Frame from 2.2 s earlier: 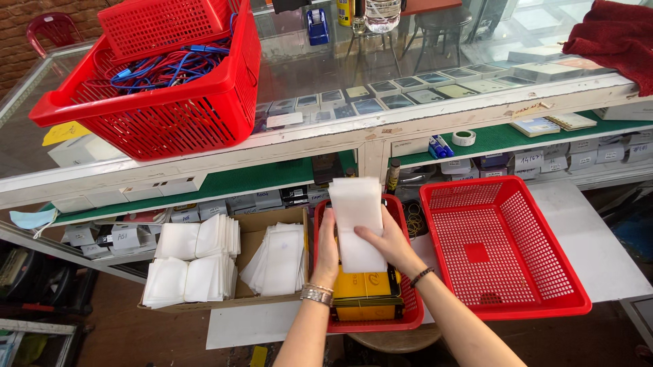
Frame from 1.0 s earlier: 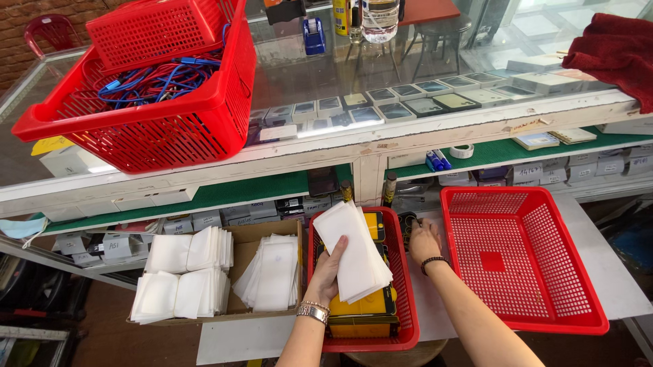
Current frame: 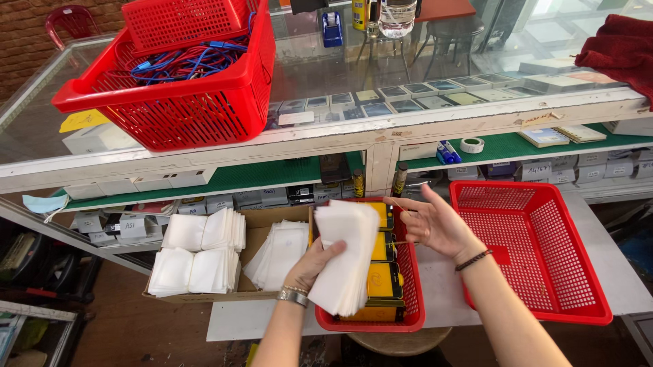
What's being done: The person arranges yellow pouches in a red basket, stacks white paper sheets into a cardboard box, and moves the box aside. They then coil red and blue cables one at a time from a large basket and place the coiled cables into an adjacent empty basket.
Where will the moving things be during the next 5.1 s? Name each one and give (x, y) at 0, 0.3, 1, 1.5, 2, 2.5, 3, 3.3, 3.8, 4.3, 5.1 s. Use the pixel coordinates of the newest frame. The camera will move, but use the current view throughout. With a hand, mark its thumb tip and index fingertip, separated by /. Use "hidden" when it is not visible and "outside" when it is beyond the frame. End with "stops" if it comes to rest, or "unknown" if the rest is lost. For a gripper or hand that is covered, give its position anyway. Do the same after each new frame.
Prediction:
stack of white paper sheets: (344, 256) (360, 261) (363, 236) (368, 222) (359, 235) (354, 230) (348, 231) (234, 231) (226, 243) (342, 218) (347, 220)
stack of white paper sheets: (280, 255) (280, 255) (280, 255) (280, 255) (280, 255) (280, 255) (280, 255) (280, 255) (280, 255) (296, 255) (298, 255)
yellow rubber band: (402, 243) (386, 236) (358, 224) (362, 212) (359, 221) (355, 230) (341, 232) (239, 227) (230, 239) (337, 212) (343, 214)
left hand: (346, 244)/(348, 234) (372, 250)/(358, 206) (366, 226)/(320, 207) (326, 215)/(332, 218) (353, 213)/(344, 219) (343, 215)/(338, 212) (347, 220)/(329, 216) (236, 218)/(212, 210) (227, 230)/(197, 208) (301, 237)/(268, 234) (311, 253)/(301, 256)
right hand: (424, 184)/(385, 198) (349, 262)/(338, 234) (372, 213)/(367, 212) (377, 201)/(374, 204) (356, 227)/(365, 224) (363, 215)/(367, 213) (357, 217)/(360, 223) (322, 237)/(317, 230) (315, 245)/(317, 231) (356, 212)/(349, 217) (364, 214)/(356, 219)

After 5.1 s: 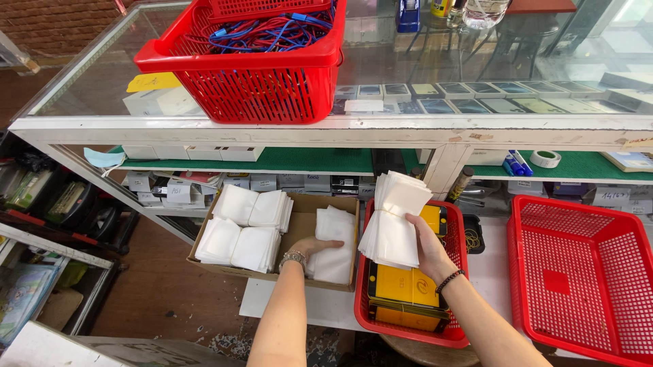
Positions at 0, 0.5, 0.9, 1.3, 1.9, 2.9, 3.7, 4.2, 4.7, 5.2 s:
stack of white paper sheets: (395, 219) (360, 216) (344, 228) (328, 241) stops
stack of white paper sheets: (333, 245) (288, 207) (316, 209) (421, 227) (407, 244) (416, 244) (401, 221) (398, 236) (384, 244) (406, 251)
yellow rubber band: (391, 212) (357, 210) (343, 224) (329, 239) stops
left hand: (346, 245)/(333, 246) (308, 223)/(275, 214) (322, 210)/(312, 197) (357, 209)/(372, 199) (367, 222)/(378, 213) (353, 219)/(383, 227) (350, 221)/(344, 211) (385, 218)/(389, 219) (373, 229)/(381, 230) (405, 237)/(405, 233)
right hand: (410, 215)/(398, 218) (372, 217)/(368, 217) (368, 199)/(373, 185) (420, 242)/(419, 210) (413, 273)/(424, 219) (482, 238)/(463, 218) (404, 245)/(417, 226) (454, 225)/(450, 223) (463, 237)/(462, 233) (463, 223)/(466, 226)

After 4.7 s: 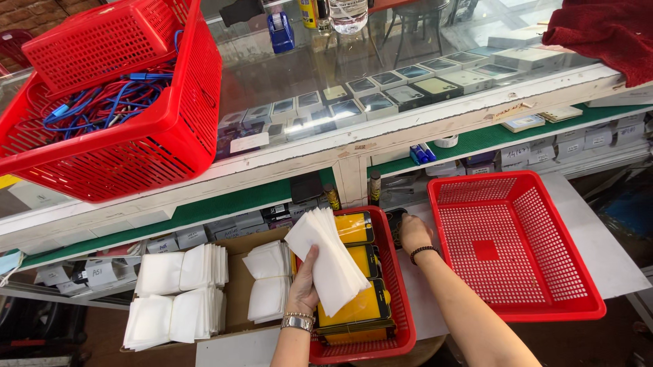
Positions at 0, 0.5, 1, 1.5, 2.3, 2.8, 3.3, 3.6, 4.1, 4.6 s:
stack of white paper sheets: (328, 261) (348, 263) (365, 247) (341, 245) (327, 277) (329, 260) (335, 247) (306, 264) (293, 260) (264, 265)
yellow rubber band: hidden (400, 222) (402, 216) (375, 223) (376, 258) (351, 247) (333, 245) (308, 253) (295, 254) (265, 261)
left hand: (315, 248)/(327, 244) (345, 248)/(349, 240) (358, 230)/(369, 228) (340, 229)/(344, 225) (332, 263)/(334, 248) (335, 245)/(296, 220) (319, 253)/(310, 241) (301, 253)/(304, 253) (292, 252)/(293, 247) (258, 252)/(249, 252)
right hand: (406, 225)/(405, 220) (399, 214)/(404, 216) (403, 207)/(407, 205) (380, 216)/(386, 213) (380, 202)/(357, 213) (364, 231)/(369, 244) (347, 223)/(349, 220) (313, 237)/(314, 228) (303, 241)/(300, 234) (276, 262)/(293, 222)

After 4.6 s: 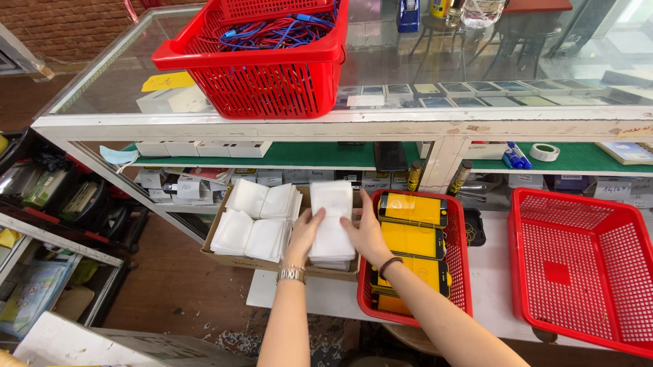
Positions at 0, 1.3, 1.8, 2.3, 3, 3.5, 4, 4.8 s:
red basket of yellow pouches: (413, 257) (413, 257) (413, 257) (413, 257) (419, 266) (421, 271) (442, 249) (439, 113)
left hand: (324, 210)/(311, 210) (408, 239)/(404, 214) (409, 237)/(405, 215) (384, 224)/(372, 205) (372, 233)/(370, 226) (374, 242)/(367, 237) (369, 201)/(367, 210) (363, 72)/(363, 91)
right hand: (341, 223)/(364, 192) (460, 215)/(463, 216) (455, 241)/(451, 232) (449, 227)/(456, 234) (465, 243)/(465, 244) (463, 242)/(466, 258) (495, 206)/(483, 212) (499, 65)/(487, 74)

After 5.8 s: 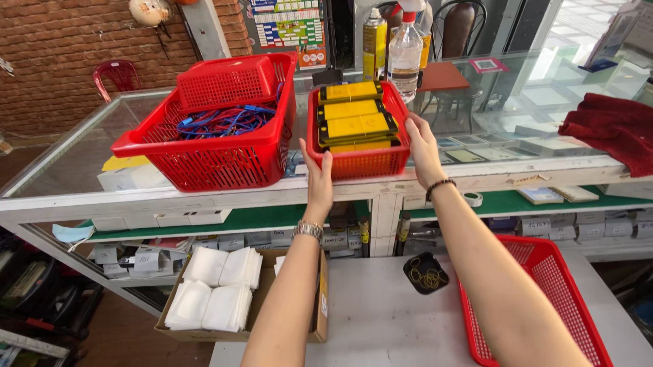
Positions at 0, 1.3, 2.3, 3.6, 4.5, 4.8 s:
small black tray of rubber bands: (425, 273) (411, 275) (430, 238) (436, 155) stops
cardboard box: (245, 296) (245, 296) (245, 296) (245, 296) (263, 306) (270, 313)
left hand: (326, 151)/(300, 136) (405, 269)/(401, 263) (410, 220)/(401, 221) (308, 265)/(292, 250) (321, 285)/(308, 265) (304, 290)/(290, 280)
right hand: (411, 118)/(407, 112) (423, 282)/(423, 265) (456, 237)/(451, 225) (323, 272)/(337, 251) (345, 295)/(333, 284) (332, 317)/(329, 298)

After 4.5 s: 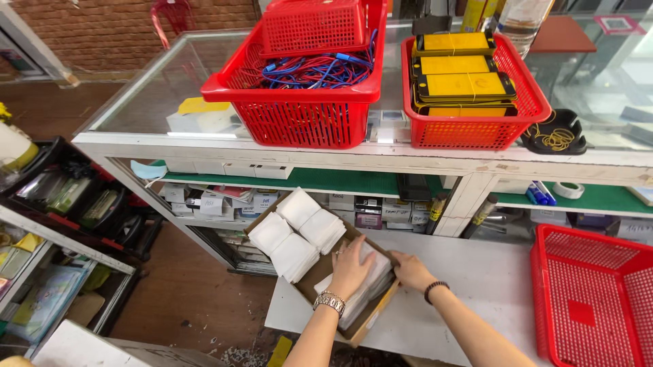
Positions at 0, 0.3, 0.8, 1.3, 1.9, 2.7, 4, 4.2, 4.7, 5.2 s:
cardboard box: (321, 265) (327, 273) (330, 274) (279, 261) (170, 217) (178, 118) (186, 92) stops
large red basket of cables: (304, 77) (304, 77) (304, 77) (304, 77) (304, 77) (304, 77) (343, 139) (352, 171) (357, 259) (378, 281)
left hand: (377, 253)/(364, 232) (359, 256)/(345, 243) (276, 256)/(248, 256) (232, 262)/(229, 255) (47, 195)/(71, 178) (218, 151)/(183, 126) (222, 105)/(239, 104) (259, 123)/(256, 103) (271, 264)/(244, 231) (313, 303)/(279, 282)
right hand: (397, 267)/(385, 253) (382, 286)/(379, 266) (372, 267)/(370, 244) (341, 245)/(327, 235) (241, 185)/(226, 182) (258, 143)/(260, 140) (479, 138)/(472, 145) (503, 167)/(496, 176) (534, 225)/(512, 214) (497, 207)/(477, 212)

